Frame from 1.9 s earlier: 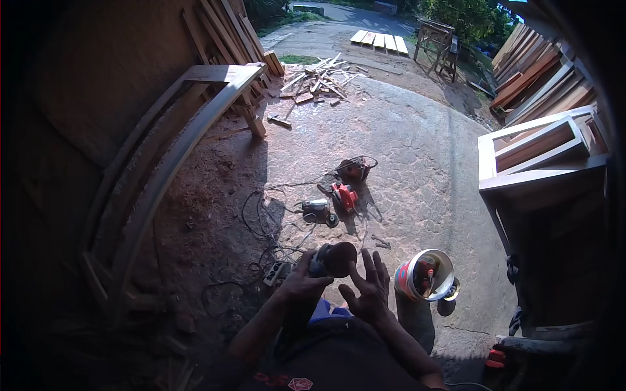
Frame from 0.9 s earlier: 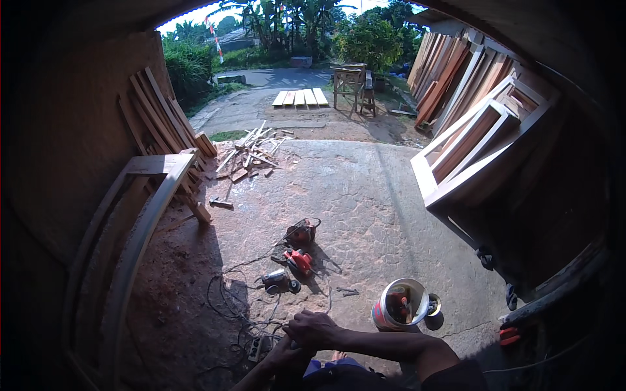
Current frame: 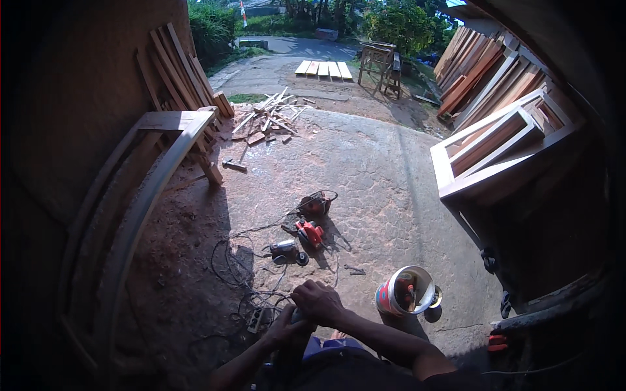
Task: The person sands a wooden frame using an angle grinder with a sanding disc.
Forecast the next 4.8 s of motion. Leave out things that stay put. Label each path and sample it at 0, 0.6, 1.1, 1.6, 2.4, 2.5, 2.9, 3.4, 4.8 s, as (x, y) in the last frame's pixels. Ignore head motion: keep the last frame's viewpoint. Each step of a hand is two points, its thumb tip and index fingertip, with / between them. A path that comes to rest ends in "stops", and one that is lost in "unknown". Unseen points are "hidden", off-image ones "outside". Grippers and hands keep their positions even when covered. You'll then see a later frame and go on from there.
teal angle grinder with sanding disc: (297, 321) (297, 329) (291, 316) (255, 297) (234, 182) (233, 178) (248, 154) (250, 144) (242, 126)
black power cord with plug: hidden hidden hidden hidden hidden hidden (224, 179) hidden (246, 153)
left hand: (308, 322)/(301, 310) (313, 332)/(306, 320) (307, 319)/(300, 310) (267, 294)/(267, 285) (241, 218)/(242, 216) (240, 213)/(242, 213) (235, 176)/(219, 174) (238, 152)/(228, 143) (257, 184)/(256, 188)
right hand: (295, 307)/(296, 300) (300, 319)/(306, 316) (291, 301)/(301, 303) (264, 270)/(265, 250) (228, 186)/(230, 186) (228, 182)/(229, 184) (248, 145)/(247, 152) (251, 133)/(250, 140) (236, 120)/(235, 125)

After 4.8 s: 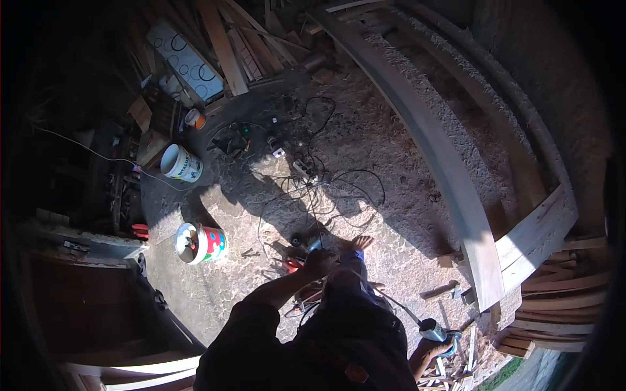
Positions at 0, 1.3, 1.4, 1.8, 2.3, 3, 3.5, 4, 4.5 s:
teal angle grinder with sanding disc: (438, 335) (451, 327) (452, 328) (466, 344) (507, 318) (391, 199) (383, 188) (391, 177) (393, 176)
black power cord with plug: (386, 296) (291, 226) (292, 225) (287, 232) (209, 243) (241, 249) (289, 244) (288, 213) (286, 209)
left hand: (336, 262)/(334, 257) (229, 143)/(226, 135) (236, 147)/(232, 139) (224, 171)/(219, 164) (101, 172)/(103, 156) (203, 235)/(195, 225) (273, 243)/(265, 241) (289, 216)/(290, 213) (288, 207)/(287, 204)
right hand: (453, 337)/(452, 330) (468, 330)/(466, 323) (469, 332)/(467, 325) (480, 349)/(479, 338) (511, 321)/(511, 303) (390, 191)/(386, 197) (377, 190)/(382, 187) (386, 180)/(396, 174) (389, 180)/(397, 174)

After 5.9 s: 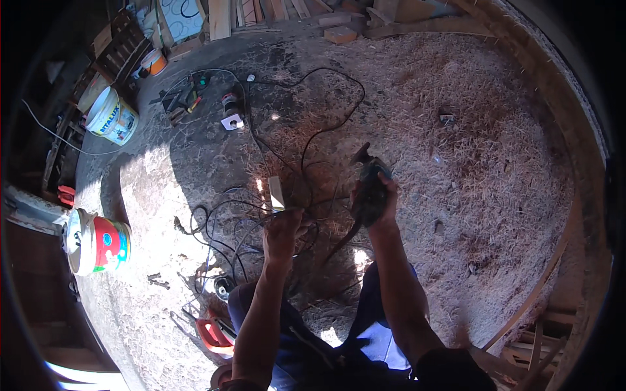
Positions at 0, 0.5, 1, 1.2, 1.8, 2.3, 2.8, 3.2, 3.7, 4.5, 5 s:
teal angle grinder with sanding disc: (370, 189) (364, 186) (366, 185) (353, 191) (383, 181) (404, 182) (429, 181) (413, 181) (384, 183) (415, 183) (392, 187)
black power cord with plug: (308, 249) (306, 265) (303, 262) (325, 273) (230, 218) (209, 257) (140, 299) (172, 264) (282, 192) (211, 243) (215, 225)
left hand: (298, 213)/(301, 211) (293, 216)/(297, 214) (289, 213)/(294, 210) (294, 203)/(299, 201) (174, 220)/(172, 226) (158, 261)/(162, 271) (66, 320)/(71, 325) (163, 303)/(172, 315) (268, 206)/(262, 202) (114, 254)/(114, 259) (139, 238)/(144, 225)
right hand: (383, 173)/(371, 171) (381, 173)/(366, 169) (383, 173)/(365, 169) (371, 177)/(345, 180) (395, 174)/(380, 169) (420, 174)/(406, 168) (440, 174)/(431, 164) (427, 175)/(415, 159) (406, 180)/(383, 162) (427, 177)/(412, 173) (399, 183)/(382, 179)

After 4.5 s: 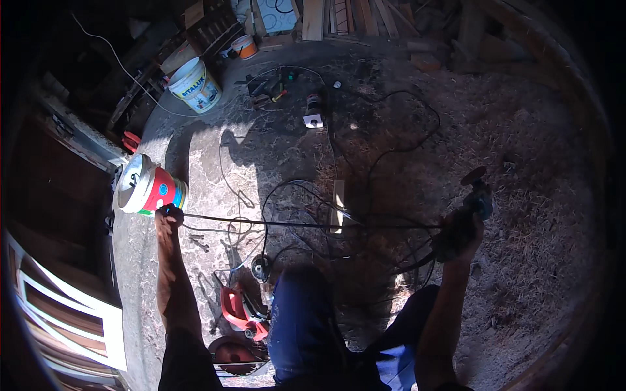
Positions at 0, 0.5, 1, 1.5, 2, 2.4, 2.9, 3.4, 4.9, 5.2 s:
teal angle grinder with sanding disc: (466, 217) (444, 216) (400, 220) (467, 221) (457, 222) (449, 231) (458, 236) (444, 235) (440, 234) (445, 238)
black power cord with plug: (264, 223) (277, 205) (360, 196) (269, 231) (297, 242) (398, 216) stops
white power strip: (337, 206) (337, 206) (337, 206) (337, 206) (337, 206) (335, 211) (328, 219) (329, 216) (338, 220) (331, 222)
left hand: (167, 202)/(165, 207) (203, 193)/(211, 184) (344, 185)/(349, 186) (173, 214)/(172, 221) (268, 194)/(271, 190) (341, 217)/(334, 205) (324, 232)/(322, 227) (321, 224)/(316, 225) (363, 197)/(359, 193) (341, 207)/(338, 197)
right hand: (477, 214)/(465, 207) (451, 213)/(438, 206) (408, 219)/(386, 208) (472, 220)/(459, 215) (461, 222)/(452, 212) (458, 234)/(445, 219) (470, 239)/(456, 223) (453, 239)/(441, 222) (448, 236)/(437, 220) (454, 239)/(442, 223)

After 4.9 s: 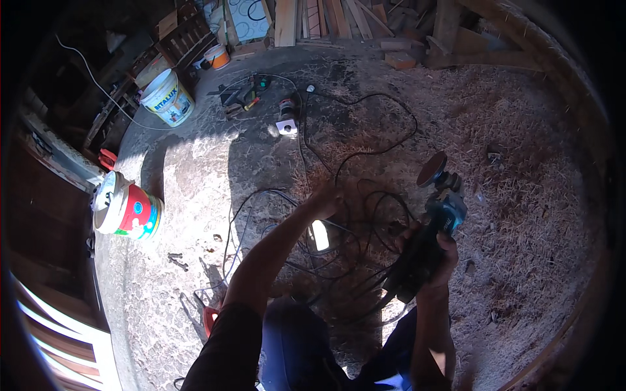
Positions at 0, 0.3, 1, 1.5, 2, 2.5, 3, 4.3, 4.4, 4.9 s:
teal angle grinder with sanding disc: (432, 235) (438, 238) (440, 238) (436, 240) (432, 241) (426, 240) (417, 238) (379, 223) (381, 221) (385, 222)
black power cord with plug: (383, 220) (382, 222) (378, 222) (379, 221) (382, 221) (377, 222) (381, 223) hidden hidden (346, 263)
white power strip: (319, 229) (311, 232) (306, 221) (307, 222) (308, 223) (305, 226) (307, 229) (314, 217) (314, 217) (314, 229)
left hand: (343, 203)/(340, 199) (321, 215)/(318, 204) (309, 215)/(308, 206) (311, 214)/(310, 199) (319, 208)/(322, 194) (307, 218)/(302, 206) (310, 228)/(302, 220) (346, 199)/(355, 202) (343, 198)/(344, 200) (303, 231)/(303, 230)
right hand: (441, 235)/(427, 219) (448, 238)/(433, 223) (448, 238)/(433, 224) (442, 239)/(428, 224) (437, 242)/(424, 228) (431, 240)/(419, 228) (427, 240)/(409, 222) (377, 234)/(366, 216) (377, 231)/(369, 217) (382, 229)/(379, 215)

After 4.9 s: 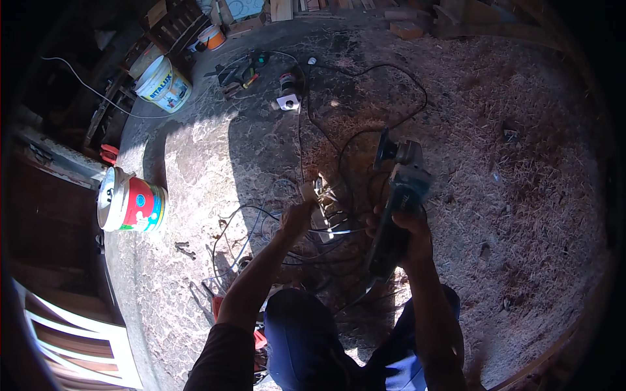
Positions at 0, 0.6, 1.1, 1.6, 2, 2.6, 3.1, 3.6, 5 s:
teal angle grinder with sanding disc: (399, 207) (385, 218) (363, 221) (334, 231) (335, 228) (336, 227) (335, 225) (356, 217) hidden
black power cord with plug: (357, 244) (346, 253) (395, 211) (386, 208) (389, 209) (388, 209) (389, 211) (392, 209) hidden
white power strip: (322, 209) (316, 208) (306, 216) (307, 224) (305, 223) (307, 224) (306, 225) (301, 224) hidden
left hand: (311, 212)/(311, 211) (326, 225)/(328, 211) (311, 229)/(311, 218) (299, 218)/(299, 218) (301, 212)/(303, 205) (302, 214)/(303, 208) (303, 212)/(301, 211) (296, 215)/(294, 208) unknown
right hand: (396, 216)/(392, 199) (386, 218)/(382, 212) (368, 219)/(353, 212) (338, 224)/(329, 218) (336, 230)/(329, 223) (334, 228)/(328, 220) (334, 226)/(329, 220) (351, 218)/(348, 210) unknown

